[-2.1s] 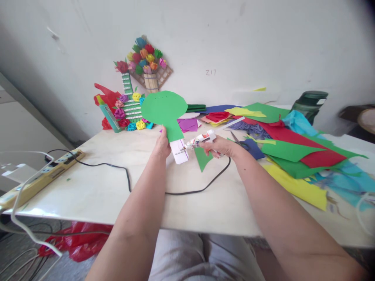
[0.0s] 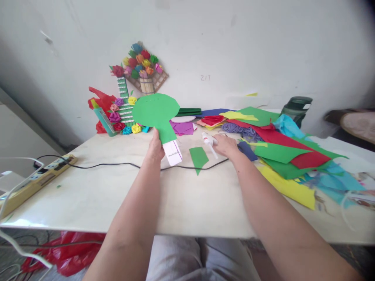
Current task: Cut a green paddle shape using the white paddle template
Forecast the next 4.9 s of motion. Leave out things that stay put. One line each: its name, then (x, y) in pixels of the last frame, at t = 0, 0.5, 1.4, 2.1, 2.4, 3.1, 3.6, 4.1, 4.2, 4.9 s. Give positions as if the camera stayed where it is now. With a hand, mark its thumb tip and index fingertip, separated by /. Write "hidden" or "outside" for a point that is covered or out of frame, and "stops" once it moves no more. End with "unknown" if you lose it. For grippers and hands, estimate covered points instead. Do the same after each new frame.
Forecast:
white hot glue gun: (210, 141) (211, 143) hidden hidden hidden hidden (217, 147) stops
pointed green paper piece: (198, 158) (198, 158) (195, 160) (196, 145) (182, 150) (180, 159) (177, 163) stops
left hand: (155, 128)/(164, 127) (159, 130)/(168, 129) (158, 130)/(165, 130) (157, 132)/(164, 130) (155, 131)/(163, 129) (155, 130)/(163, 129) (160, 130)/(167, 129) (163, 130)/(170, 130) stops
right hand: (211, 145)/(212, 140) (214, 142)/(213, 138) (192, 156)/(194, 148) (199, 129)/(203, 131) (188, 139)/(192, 138) (186, 145)/(188, 146) (183, 148)/(186, 149) stops

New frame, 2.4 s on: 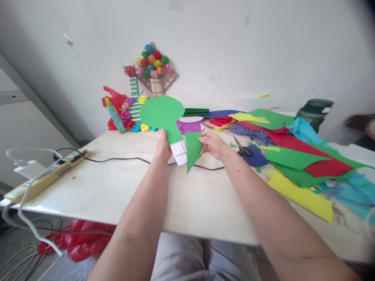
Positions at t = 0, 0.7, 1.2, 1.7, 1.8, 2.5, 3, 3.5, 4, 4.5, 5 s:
pointed green paper piece: (193, 149) (191, 157) (187, 161) (188, 161) (188, 161) (187, 160) (188, 160) stops
left hand: (164, 129)/(171, 128) (163, 129)/(171, 128) (168, 129)/(175, 128) (171, 129)/(178, 129) (171, 129)/(178, 129) (173, 130)/(179, 129) (183, 139)/(180, 129) (184, 141)/(181, 131) stops
right hand: (196, 139)/(200, 138) (194, 145)/(196, 146) (190, 148)/(193, 149) (191, 148)/(194, 148) (190, 148)/(194, 148) (191, 147)/(195, 148) (191, 147)/(195, 148) (191, 146)/(195, 148) (191, 147)/(195, 148) (189, 146)/(194, 147) (185, 147)/(186, 151)

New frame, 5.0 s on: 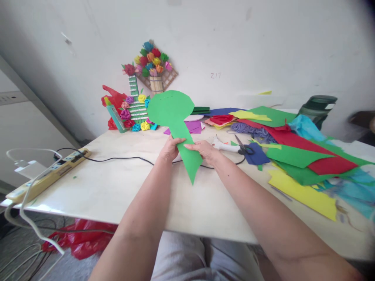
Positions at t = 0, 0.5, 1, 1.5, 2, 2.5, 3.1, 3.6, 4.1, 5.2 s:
left hand: (186, 140)/(183, 129) (186, 140)/(184, 129) (186, 141)/(184, 129) (184, 136)/(183, 129) (187, 138)/(187, 130) (188, 140)/(187, 132) (189, 142)/(189, 134) (189, 143)/(187, 131) (189, 143)/(188, 132) (176, 128)/(186, 128)

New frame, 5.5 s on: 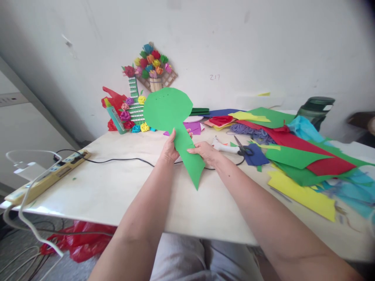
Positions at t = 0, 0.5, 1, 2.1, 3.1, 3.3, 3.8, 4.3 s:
green-covered paddle with white handle: (171, 115) (173, 114) (171, 114) (174, 115) (177, 117) (176, 116) (161, 118) (168, 115)
pointed green paper piece: (192, 162) (190, 163) (192, 162) (193, 163) (194, 164) (194, 164) (193, 154) (199, 158)
left hand: (174, 129)/(187, 128) (182, 135)/(189, 131) (184, 137)/(188, 129) (185, 138)/(190, 132) (186, 138)/(190, 131) (186, 138)/(191, 132) (181, 136)/(181, 127) (188, 139)/(188, 130)
right hand: (187, 151)/(188, 152) (187, 151)/(190, 154) (187, 144)/(190, 150) (187, 144)/(191, 150) (192, 137)/(190, 147) (189, 142)/(190, 149) (200, 133)/(201, 140) (193, 149)/(193, 149)

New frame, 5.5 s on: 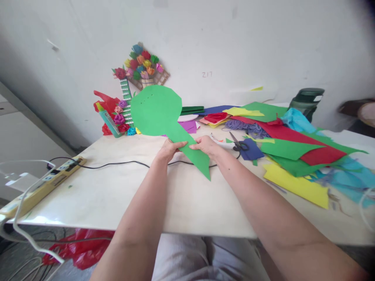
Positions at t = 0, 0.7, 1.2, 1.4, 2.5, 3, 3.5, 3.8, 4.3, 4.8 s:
left hand: (186, 144)/(185, 138) (187, 146)/(187, 141) (188, 146)/(186, 141) (187, 143)/(187, 140) (185, 141)/(185, 138) (186, 141)/(186, 138) (180, 135)/(182, 134) (181, 136)/(183, 135) (183, 137)/(185, 135) (184, 139)/(183, 135)

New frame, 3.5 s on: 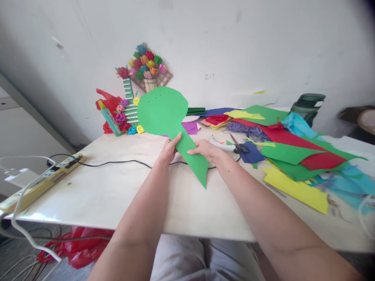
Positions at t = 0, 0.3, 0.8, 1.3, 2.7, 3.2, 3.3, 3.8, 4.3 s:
green-covered paddle with white handle: (166, 117) (167, 119) (170, 118) (168, 116) (170, 117) (169, 115) (169, 114) (171, 115) (173, 112)
left hand: (182, 135)/(183, 135) (183, 137)/(184, 136) (185, 137)/(186, 135) (186, 140)/(185, 136) (187, 144)/(186, 142) (186, 143)/(186, 140) (187, 143)/(187, 141) (187, 145)/(187, 141) (185, 141)/(186, 140)
right hand: (188, 155)/(188, 152) (186, 146)/(186, 152) (186, 150)/(187, 150) (187, 144)/(186, 150) (186, 153)/(186, 151) (187, 156)/(187, 153) (187, 156)/(187, 152) (185, 154)/(185, 153) (184, 154)/(185, 151)

